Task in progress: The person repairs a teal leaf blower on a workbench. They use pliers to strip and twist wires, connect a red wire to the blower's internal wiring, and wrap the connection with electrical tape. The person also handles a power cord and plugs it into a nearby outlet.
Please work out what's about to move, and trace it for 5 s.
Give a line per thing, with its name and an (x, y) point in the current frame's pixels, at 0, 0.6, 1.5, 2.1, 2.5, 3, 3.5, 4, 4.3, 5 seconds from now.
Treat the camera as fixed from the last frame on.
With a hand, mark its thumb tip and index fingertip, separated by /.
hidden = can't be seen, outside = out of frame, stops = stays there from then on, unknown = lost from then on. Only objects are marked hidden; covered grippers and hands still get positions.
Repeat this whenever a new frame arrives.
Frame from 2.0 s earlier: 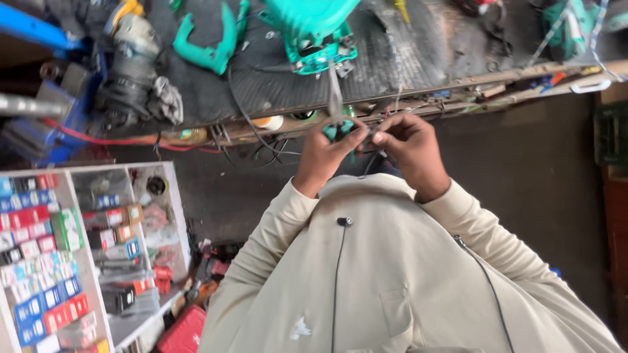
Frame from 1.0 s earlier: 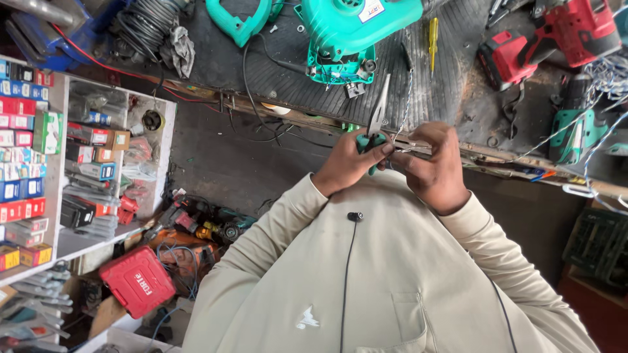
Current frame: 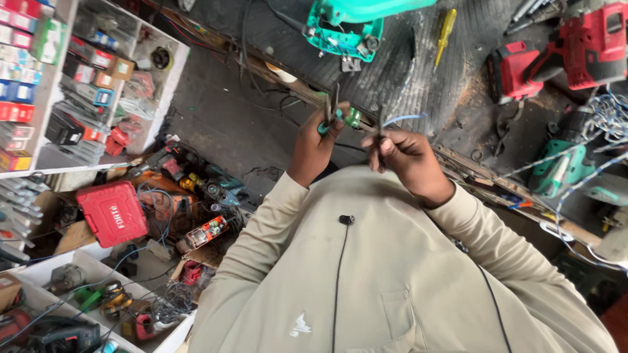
teal-handled needle-nose pliers: (331, 114) (361, 134) (350, 128) (374, 136) (347, 141) (330, 137) (363, 156) (361, 151) (342, 144) (174, 86)
black power cord: (380, 137) (364, 134) (370, 166) (380, 161) (379, 168) (398, 164) (334, 141) (330, 134) (314, 128) (235, 128)
left hand: (345, 119)/(346, 104) (361, 130)/(368, 95) (367, 154)/(366, 148) (387, 167)/(384, 145) (371, 169)/(368, 160) (341, 147)/(341, 143) (367, 168)/(363, 154) (361, 165)/(353, 157) (343, 154)/(335, 147) (168, 78)/(195, 86)
right hand: (383, 143)/(366, 145) (381, 154)/(372, 154) (372, 173)/(374, 177) (373, 178)/(381, 180) (387, 159)/(387, 154) (380, 160)/(381, 157) (380, 157)/(384, 159) (370, 159)/(372, 154) (348, 151)/(350, 147) (270, 123)/(267, 128)

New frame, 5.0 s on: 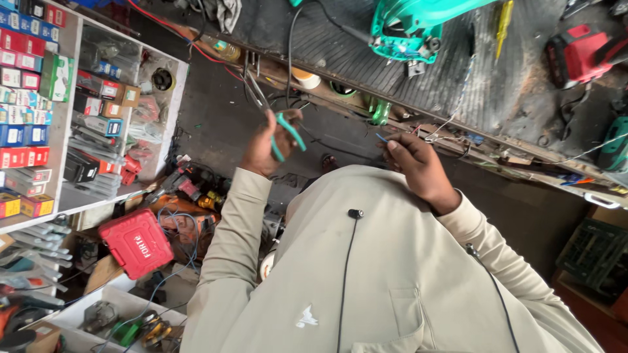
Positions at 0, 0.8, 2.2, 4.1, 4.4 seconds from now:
teal-handled needle-nose pliers: (272, 118) (347, 138) (347, 122) (270, 1) (270, 1)
black power cord: (348, 153) (350, 160) (351, 141) hidden (609, 201)
left hand: (267, 111)/(292, 115) (335, 154)/(342, 121) (336, 139)/(346, 102) (350, 77)/(331, 56) (388, 114)/(384, 113)
right hand: (389, 143)/(383, 149) (356, 158)/(355, 156) (367, 142)/(362, 148) unknown

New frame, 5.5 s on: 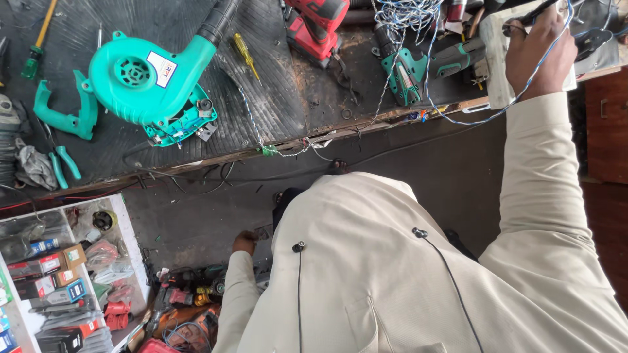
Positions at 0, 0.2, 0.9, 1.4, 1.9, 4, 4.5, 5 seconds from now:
black power cord: (392, 150) (390, 137) (382, 126) (393, 138) (396, 131) hidden hidden (296, 166)
blue and white twisted wire: (510, 103) (508, 106) (437, 102) (407, 122) stops
left hand: (261, 228)/(264, 223) (271, 239)/(273, 238) (271, 235)/(275, 231) (278, 233)/(283, 234) (277, 229)/(283, 226) (268, 245)/(269, 240) (261, 249)/(262, 249) (250, 251)/(250, 248)
right hand: (516, 30)/(537, 14) (522, 32)/(545, 13) (471, 28)/(485, 13) (538, 41)/(542, 40) (543, 43)/(541, 39) unknown

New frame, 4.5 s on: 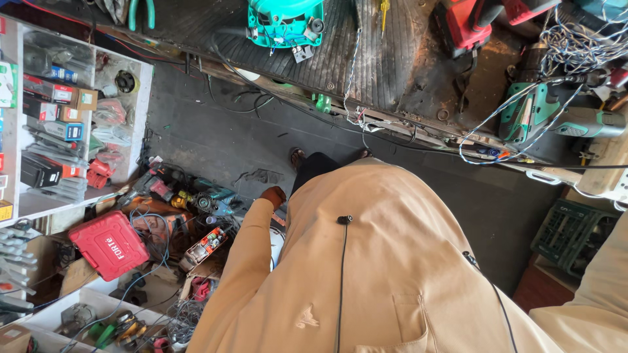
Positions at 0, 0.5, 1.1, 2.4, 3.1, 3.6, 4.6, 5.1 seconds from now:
black power cord: hidden (380, 138) (304, 137) (253, 48) (232, 43) (232, 43) (230, 41) (236, 44)
teal leaf blower: (285, 18) (285, 18) (285, 18) (285, 18) outside outside stops
left hand: (295, 194)/(295, 195) (283, 190)/(284, 187) (275, 145)/(286, 117) (240, 34)/(258, 41) (242, 29)/(250, 32) (241, 29)/(236, 22) (245, 31)/(238, 24) (251, 31)/(251, 36)

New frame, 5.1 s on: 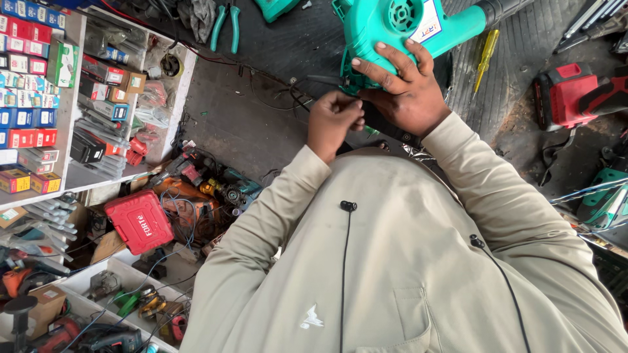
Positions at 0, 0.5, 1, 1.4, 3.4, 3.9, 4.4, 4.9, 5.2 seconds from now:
black power cord: (316, 79) (296, 85) (312, 79) (311, 80) (297, 66) stops
roll of black electrical tape: hidden hidden hidden hidden hidden (330, 139) (269, 149) (294, 137) (301, 105)
left hand: (360, 101)/(356, 104) (357, 92)/(356, 87) (362, 99)/(354, 88) (363, 96)/(356, 92) (350, 115)/(349, 101) (304, 133)/(320, 124) (246, 133)/(266, 134) (273, 136)/(281, 140) (291, 120)/(294, 113)

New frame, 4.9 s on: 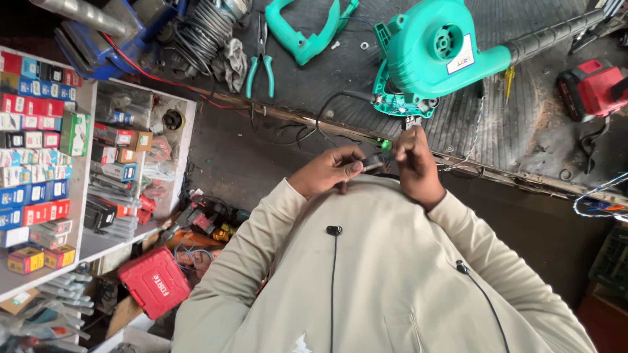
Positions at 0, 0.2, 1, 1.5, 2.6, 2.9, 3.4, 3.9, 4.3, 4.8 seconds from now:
black power cord: (339, 94) (339, 94) (339, 94) (339, 94) (339, 94) (339, 94) (339, 94) (350, 103) stops
teal leaf blower: (439, 55) (439, 55) (448, 42) (457, 46) (457, 46) (457, 46) (457, 46) (458, 48) (468, 47) (463, 48)
roll of black electrical tape: (371, 164) (366, 134) (365, 115) (399, 152) (407, 143) (430, 188) (501, 106) stops
left hand: (361, 165)/(363, 168) (370, 147)/(367, 141) (386, 123)/(378, 115) (400, 157)/(403, 142) (407, 136)/(399, 137) (400, 136)/(387, 139) (402, 128)/(399, 126) (414, 105)/(410, 97) (419, 125)/(416, 114) (421, 120)/(419, 111)
right hand: (397, 152)/(399, 153) (402, 134)/(397, 122) (403, 124)/(420, 103) (432, 154)/(427, 134) (419, 150)/(417, 144) (457, 190)/(451, 182) (466, 126)/(470, 114) (415, 126)/(428, 112) (436, 120)/(425, 106) (433, 117)/(431, 110)

